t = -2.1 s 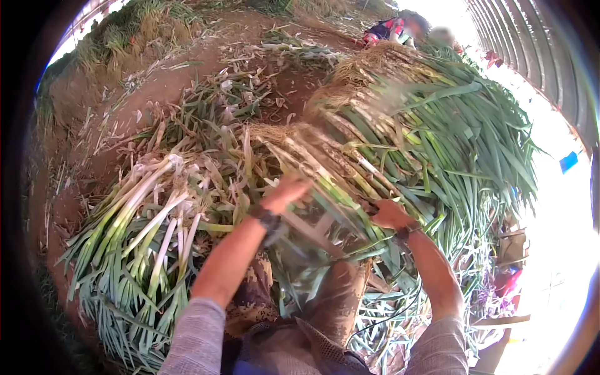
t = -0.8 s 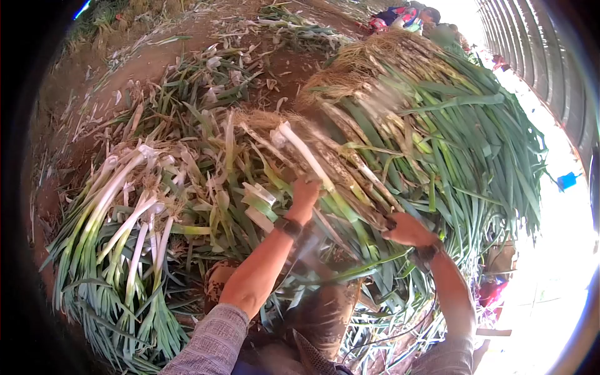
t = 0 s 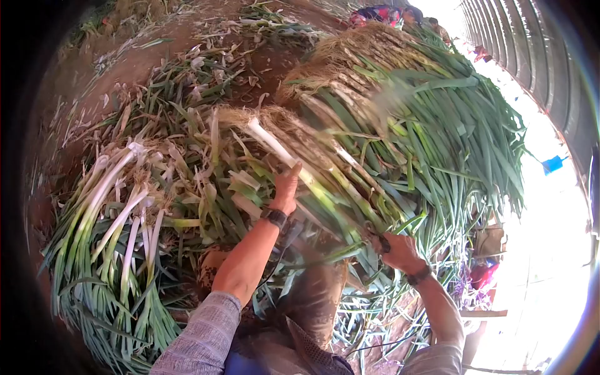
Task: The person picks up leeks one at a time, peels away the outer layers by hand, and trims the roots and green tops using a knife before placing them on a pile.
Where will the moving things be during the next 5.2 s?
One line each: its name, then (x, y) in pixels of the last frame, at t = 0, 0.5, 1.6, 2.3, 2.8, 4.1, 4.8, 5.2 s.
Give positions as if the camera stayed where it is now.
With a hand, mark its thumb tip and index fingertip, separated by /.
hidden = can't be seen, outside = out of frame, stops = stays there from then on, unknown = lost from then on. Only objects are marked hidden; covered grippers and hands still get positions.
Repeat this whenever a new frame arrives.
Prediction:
knife with dark handle: (369, 234) (342, 197) (348, 245) (334, 206) (345, 195) (310, 173) (304, 169) (362, 228)
leek with white stalk: (312, 184) (311, 181) (139, 135) (84, 238) stops
thin leek with white stalk: hidden hidden hidden (299, 178) (303, 176) (309, 189) stops
right hand: (381, 244)/(385, 241) (348, 202)/(353, 197) (364, 262)/(368, 250) (345, 215)/(347, 208) (357, 209)/(360, 200) (319, 181)/(321, 174) (304, 174)/(315, 171) (372, 239)/(377, 233)

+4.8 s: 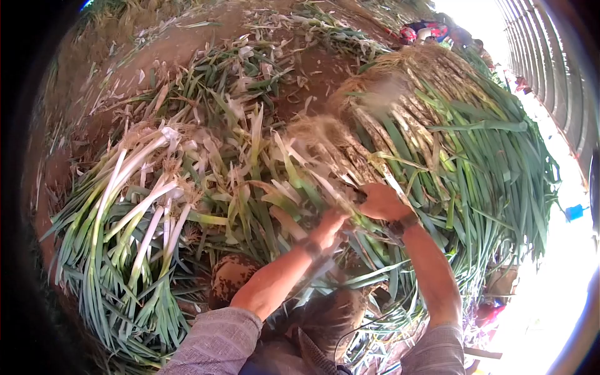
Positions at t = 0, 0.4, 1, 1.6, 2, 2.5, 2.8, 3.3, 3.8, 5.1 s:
knife with dark handle: (352, 192) (396, 261) (385, 250) (389, 253) (414, 267) (416, 251) (403, 226) (390, 194) (426, 276) (385, 259)
thin leek with white stalk: (349, 208) (348, 210) (342, 206) (345, 209) (303, 171) hidden (74, 200) (79, 216) stops
pair of thick leeks: hidden hidden hidden hidden hidden hidden (366, 210) (371, 204) (384, 207) (347, 228)
left hand: (353, 209)/(353, 213) (330, 180)/(328, 182) (320, 167)/(319, 168) (330, 173)/(336, 175) (276, 108)/(290, 115) unknown
right hand: (352, 199)/(362, 195) (404, 274)/(409, 268) (395, 256)/(397, 251) (399, 260)/(402, 257) (419, 277)/(424, 272) (418, 264)/(422, 257) (407, 238)/(411, 231) (395, 204)/(400, 199) (438, 297)/(442, 291) (390, 268)/(393, 263)

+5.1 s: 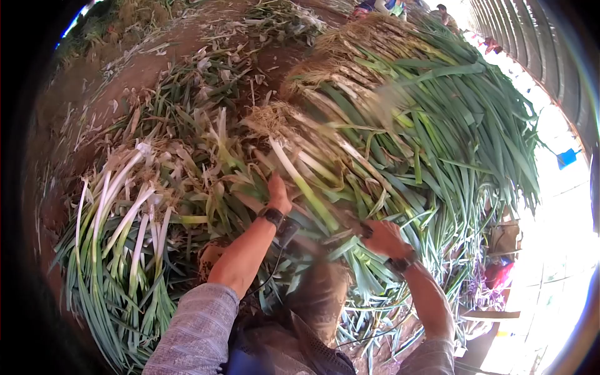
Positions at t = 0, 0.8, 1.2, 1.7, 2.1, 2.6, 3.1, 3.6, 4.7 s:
knife with dark handle: (354, 224) (328, 170) (327, 168) (384, 216) (355, 186) (318, 168) (324, 162) (325, 170) (387, 246)
pair of thick leeks: (314, 202) (308, 196) (306, 199) (316, 195) (314, 190) (311, 190) (311, 190) (312, 190) (286, 182)
left hand: (278, 165)/(291, 165) (293, 169)/(289, 169) (294, 169)/(292, 173) (289, 155)/(290, 154) (286, 145)/(295, 149) (282, 144)/(299, 145) (288, 142)/(298, 141) (295, 147)/(298, 146) (219, 112)/(226, 112)
right hand: (360, 232)/(365, 228) (338, 178)/(339, 173) (332, 170)/(338, 168) (395, 224)/(402, 221) (360, 194)/(364, 193) (334, 174)/(337, 165) (332, 171)/(338, 163) (337, 177)/(343, 174) (397, 252)/(399, 250)

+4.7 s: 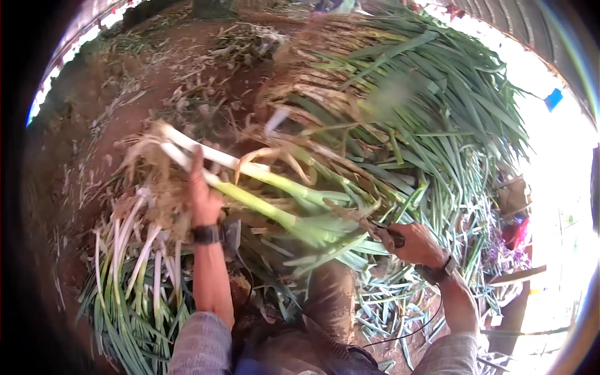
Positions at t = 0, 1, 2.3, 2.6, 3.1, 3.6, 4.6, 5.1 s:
knife with dark handle: (375, 230) (340, 217) (279, 164) (273, 156) (353, 237) (342, 346) hidden hidden
pair of thick leeks: (267, 192) (253, 198) (254, 191) (257, 187) (277, 203) (287, 219) (274, 222) (233, 192)
left hand: (195, 146)/(202, 145) (200, 157)/(213, 151) (184, 162)/(224, 145) (195, 161)/(229, 150) (250, 169)/(258, 163) (252, 179)/(254, 178) (255, 195)/(253, 187) (203, 162)/(216, 150)
right hand: (385, 234)/(388, 232) (358, 222)/(362, 216) (289, 174)/(292, 164) (279, 173)/(284, 163) (368, 253)/(370, 244) (372, 341)/(367, 326) (448, 305)/(457, 285) (406, 307)/(410, 294)

